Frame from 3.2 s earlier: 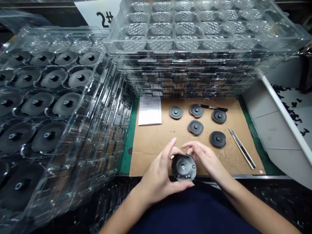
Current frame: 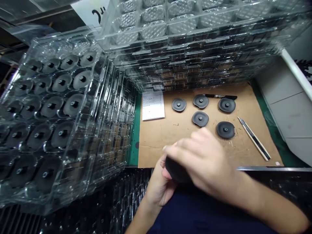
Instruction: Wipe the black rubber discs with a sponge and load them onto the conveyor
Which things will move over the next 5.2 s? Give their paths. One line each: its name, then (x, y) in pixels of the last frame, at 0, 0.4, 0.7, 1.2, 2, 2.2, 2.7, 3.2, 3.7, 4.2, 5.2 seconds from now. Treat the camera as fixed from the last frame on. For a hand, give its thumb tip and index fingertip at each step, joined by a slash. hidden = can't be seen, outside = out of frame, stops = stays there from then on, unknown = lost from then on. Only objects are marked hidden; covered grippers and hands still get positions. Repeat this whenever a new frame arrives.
black rubber disc: (176, 169) (175, 154) (169, 153) (171, 149) (171, 157) (173, 154) (174, 170) (176, 160) (173, 174) (172, 170) (170, 162)
cream wedge-shaped sponge: hidden hidden (192, 146) (176, 143) (166, 162) (179, 151) (185, 144) (189, 139) (177, 152) (154, 177) (163, 151)
left hand: (172, 164)/(180, 148) (170, 165)/(181, 145) (156, 159)/(164, 139) (163, 152)/(165, 138) (171, 163)/(166, 141) (171, 164)/(167, 142) (174, 161)/(174, 145) (166, 167)/(176, 146) (169, 162)/(171, 151) unknown
right hand: (179, 155)/(167, 153) (175, 158)/(161, 153) (190, 147)/(187, 144) (183, 151)/(176, 141) (177, 169)/(165, 164) (188, 158)/(178, 151) (176, 154)/(164, 154) (192, 145)/(183, 139) (171, 168)/(158, 170) (165, 166)/(156, 165) (169, 160)/(158, 154)

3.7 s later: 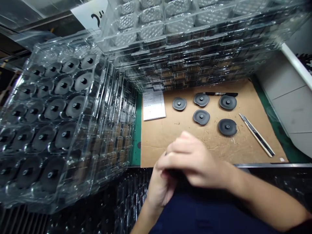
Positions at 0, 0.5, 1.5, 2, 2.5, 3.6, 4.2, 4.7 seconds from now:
black rubber disc: (175, 172) (174, 167) (172, 159) (177, 159) hidden (176, 159) (188, 188) (190, 190)
cream wedge-shaped sponge: (179, 150) (157, 172) (164, 147) (184, 146) (170, 141) (166, 144) (201, 168) (205, 166)
right hand: (174, 164)/(161, 167) (168, 163)/(158, 163) (171, 157)/(161, 152) (192, 153)/(181, 149) (177, 145)/(167, 145) (183, 149)/(171, 144) (200, 169)/(192, 163) (203, 170)/(195, 161)

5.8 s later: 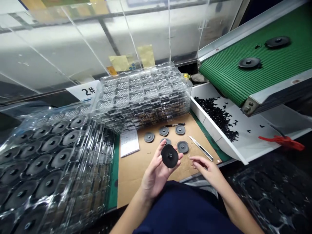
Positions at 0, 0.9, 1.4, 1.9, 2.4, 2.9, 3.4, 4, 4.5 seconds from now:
black rubber disc: (249, 63) (249, 63) (249, 63) (239, 53) (157, 187) (137, 176) (141, 170) (141, 169) (141, 172)
cream wedge-shaped sponge: hidden (161, 162) (161, 162) (161, 162) (161, 162) (161, 163) (142, 167) (139, 171) (157, 170)

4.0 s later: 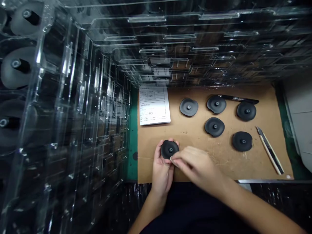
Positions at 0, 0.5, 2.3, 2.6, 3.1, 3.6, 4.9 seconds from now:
black rubber disc: (170, 150) (178, 163) (219, 202) (207, 194) (195, 178) (198, 190) (203, 166)
cream wedge-shaped sponge: (173, 159) (209, 172) (249, 220) (216, 159) (228, 169) outside (220, 167)
left hand: (169, 159)/(162, 141) (176, 183)/(172, 151) outside/(214, 175) outside/(203, 168) (190, 196)/(191, 160) (208, 218)/(192, 170) (193, 168)/(209, 156)
right hand: (180, 151)/(176, 153) (208, 171)/(201, 164) (269, 222)/(249, 220) (220, 160)/(214, 148) (229, 176)/(220, 158) outside/(204, 233) (218, 169)/(213, 163)

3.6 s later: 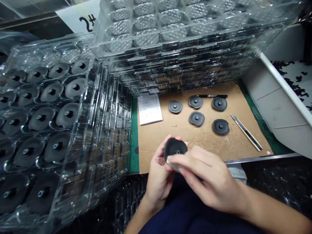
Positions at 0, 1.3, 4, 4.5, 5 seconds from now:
black rubber disc: (176, 152) (187, 143) (193, 159) (189, 155) (181, 155)
cream wedge-shaped sponge: (172, 163) (205, 148) hidden (194, 142) (177, 138)
left hand: (176, 158)/(170, 137) (174, 141)/(187, 134) (186, 156)/(188, 148) (187, 154)/(182, 139) (190, 155)/(176, 137)
right hand: (182, 165)/(168, 156) (203, 150)/(200, 147) (199, 150)/(186, 148) (201, 146)/(188, 142) (198, 145)/(184, 137)

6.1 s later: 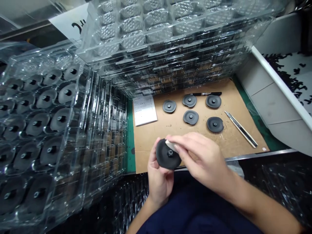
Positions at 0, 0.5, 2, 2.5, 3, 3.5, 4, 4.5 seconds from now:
black rubber disc: (169, 154) (166, 155) (191, 156) (185, 156) (180, 156) (181, 161) (175, 158) (159, 158)
cream wedge-shaped sponge: (171, 145) (205, 159) (191, 145) (184, 156) (193, 129) (200, 137) (169, 143) (173, 138)
left hand: (171, 166)/(160, 143) (164, 172)/(154, 143) (187, 172)/(183, 140) unknown
right hand: (179, 149)/(168, 142) (204, 158)/(195, 154) (205, 156)/(196, 145) (198, 156)/(181, 157) (197, 133)/(187, 130) (200, 142)/(193, 134) (179, 147)/(170, 145) (176, 141)/(171, 135)

